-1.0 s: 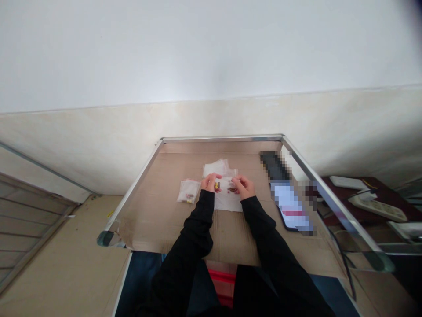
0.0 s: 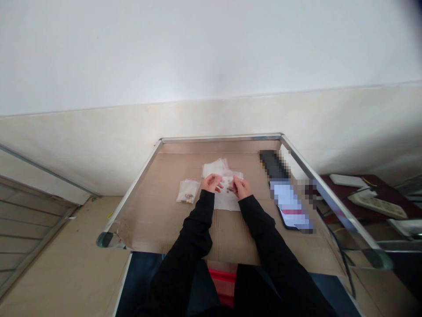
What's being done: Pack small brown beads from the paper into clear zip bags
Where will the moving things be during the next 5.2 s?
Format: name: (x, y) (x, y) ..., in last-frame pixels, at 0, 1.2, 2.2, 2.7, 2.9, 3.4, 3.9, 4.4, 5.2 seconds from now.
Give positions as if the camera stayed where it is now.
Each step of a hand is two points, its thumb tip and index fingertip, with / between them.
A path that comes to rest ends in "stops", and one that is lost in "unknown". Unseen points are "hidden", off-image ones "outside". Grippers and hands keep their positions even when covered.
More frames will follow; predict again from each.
small clear zip bag: (228, 180) (212, 164) (220, 168) (222, 168) (223, 168) (224, 166) (215, 169) stops
small clear zip bag: (189, 191) (189, 191) hidden hidden hidden hidden hidden (193, 186) (218, 190)
left hand: (221, 176)/(220, 179) (209, 164)/(206, 166) (218, 183)/(215, 158) (214, 183)/(226, 164) (216, 184)/(227, 163) (218, 178)/(224, 156) (220, 177)/(222, 154) (190, 195)/(191, 179) (213, 190)/(207, 184)

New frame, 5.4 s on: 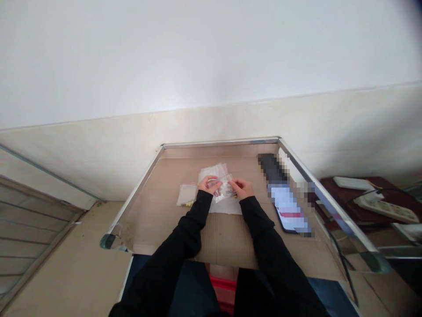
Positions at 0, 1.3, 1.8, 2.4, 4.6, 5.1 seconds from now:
left hand: (222, 183)/(217, 179) (224, 186)/(224, 186) (225, 188)/(225, 189) (221, 184)/(220, 185) (220, 183)/(218, 186) (217, 181)/(214, 182)
right hand: (229, 181)/(230, 185) (225, 190)/(221, 181) (227, 187)/(226, 188) (229, 184)/(230, 183) unknown

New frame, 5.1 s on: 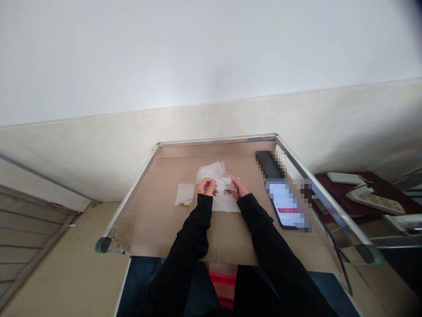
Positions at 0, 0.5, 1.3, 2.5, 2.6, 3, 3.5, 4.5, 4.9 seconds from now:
small clear zip bag: (224, 185) (223, 187) (221, 190) (209, 172) (209, 171) (209, 171) (210, 169) (201, 172) (201, 172)
small clear zip bag: (185, 195) (185, 195) (185, 195) (185, 195) (185, 195) (185, 195) (185, 195) (190, 191) (214, 190)
left hand: (215, 180)/(212, 181) (232, 198)/(223, 191) (224, 204)/(218, 189) (213, 183)/(212, 162) (213, 183)/(214, 162) (213, 181)/(214, 162) (213, 178)/(214, 159) (189, 198)/(191, 198) (206, 179)/(205, 183)
right hand: (232, 175)/(234, 187) (224, 183)/(228, 192) (233, 174)/(234, 185) (227, 181)/(231, 187) (227, 181)/(230, 187) (227, 181)/(230, 187) (227, 181)/(229, 185) (226, 180)/(228, 185) (222, 184)/(220, 184)

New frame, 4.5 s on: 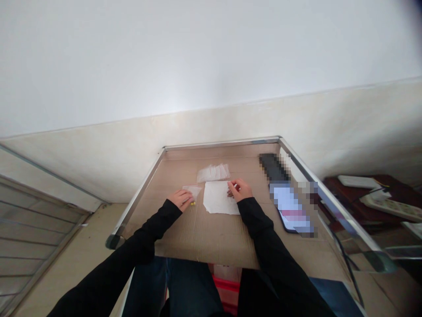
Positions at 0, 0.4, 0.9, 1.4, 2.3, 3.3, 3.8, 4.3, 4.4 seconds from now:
small clear zip bag: (192, 192) (213, 191) (219, 183) (218, 188) (222, 186) (225, 181) (253, 169) (225, 184) (225, 184)
left hand: (192, 200)/(194, 199) (208, 181)/(207, 185) (225, 185)/(222, 183) (224, 185)/(224, 184) (222, 186)/(221, 186) (221, 183)/(214, 182) (213, 179)/(215, 181) (220, 182)/(219, 185) (220, 182)/(219, 185)
right hand: (229, 183)/(230, 187) (224, 186)/(223, 187) (231, 182)/(231, 182) (226, 187)/(223, 183) (234, 183)/(235, 181) (234, 180)/(231, 185) (258, 173)/(245, 175) (232, 179)/(230, 191) (231, 179)/(232, 192)

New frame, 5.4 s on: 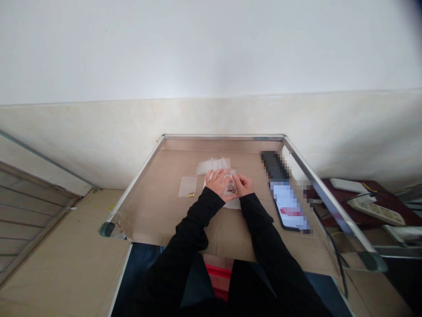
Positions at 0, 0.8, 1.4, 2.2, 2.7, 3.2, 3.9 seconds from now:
small clear zip bag: (228, 180) (205, 164) (208, 168) (199, 169) stops
small clear zip bag: (188, 187) (188, 187) (188, 187) (193, 188) (196, 187) (227, 176) (226, 178)
left hand: (238, 196)/(233, 182) (210, 172)/(206, 159) (214, 177)/(212, 170) (191, 198)/(192, 187) (192, 191)/(191, 192) (214, 168)/(217, 171) (226, 182)/(216, 172)
right hand: (233, 176)/(237, 187) (229, 178)/(233, 186) (229, 181)/(232, 185) (230, 179)/(233, 183) (229, 180)/(232, 184) (231, 178)/(230, 179) (229, 179)/(231, 179)

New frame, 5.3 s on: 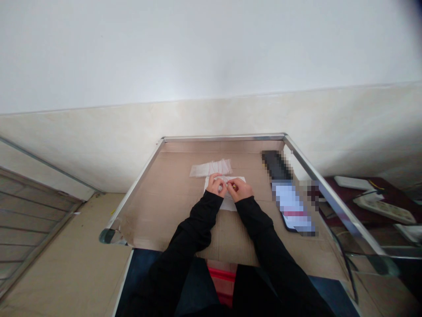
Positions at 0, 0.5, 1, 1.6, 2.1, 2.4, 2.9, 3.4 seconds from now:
small clear zip bag: (222, 183) (225, 179) (226, 177) (250, 169) (237, 177) (230, 182) (203, 169) (195, 167)
left hand: (223, 185)/(224, 186) (223, 181)/(219, 179) (221, 179)/(216, 174) (218, 177)/(216, 169) (218, 177)/(221, 177) (222, 179)/(221, 180) (199, 169)/(199, 169) (188, 166)/(185, 163)
right hand: (229, 184)/(228, 185) (236, 180)/(236, 176) (233, 178)/(234, 180) (257, 171)/(243, 173) unknown

